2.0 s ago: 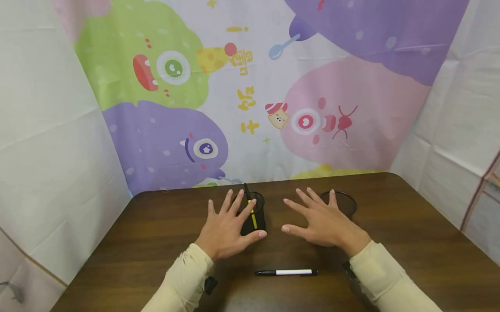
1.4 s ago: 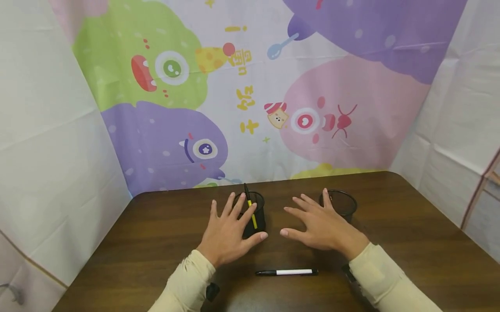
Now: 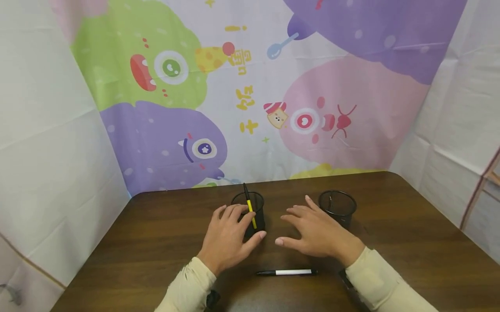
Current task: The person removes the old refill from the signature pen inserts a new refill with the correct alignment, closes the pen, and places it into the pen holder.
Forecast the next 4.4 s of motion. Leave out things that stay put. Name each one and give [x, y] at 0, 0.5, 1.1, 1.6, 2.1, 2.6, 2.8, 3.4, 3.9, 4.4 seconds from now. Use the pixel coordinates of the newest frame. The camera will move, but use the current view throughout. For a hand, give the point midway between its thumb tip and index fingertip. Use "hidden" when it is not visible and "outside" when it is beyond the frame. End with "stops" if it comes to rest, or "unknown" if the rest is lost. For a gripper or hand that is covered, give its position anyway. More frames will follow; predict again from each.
left hand: [257, 220] [256, 222] [262, 228] [269, 231] [275, 232] [271, 237] [268, 236] [264, 235] stops
right hand: [276, 225] [273, 233] [273, 233] [273, 239] [277, 246] [277, 255] [277, 258] [279, 268] [283, 270] [284, 266]

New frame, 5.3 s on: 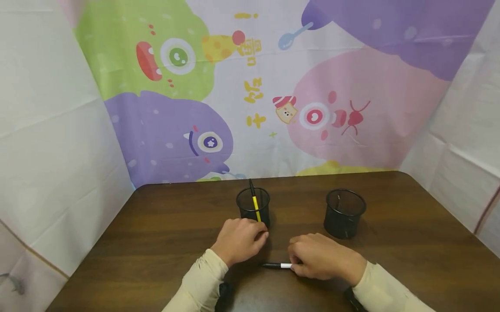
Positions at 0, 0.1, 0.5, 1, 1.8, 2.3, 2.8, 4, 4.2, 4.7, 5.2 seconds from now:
white pen with black grip: [291, 266] [291, 265] [292, 263] [296, 255] [297, 247] [296, 242] [293, 241] [284, 228] stops
left hand: [264, 230] [263, 229] [263, 230] [265, 231] [267, 233] [271, 235] [273, 237] [268, 229] stops
right hand: [290, 261] [290, 261] [291, 259] [293, 252] [295, 243] [294, 240] [293, 238] [285, 227] stops

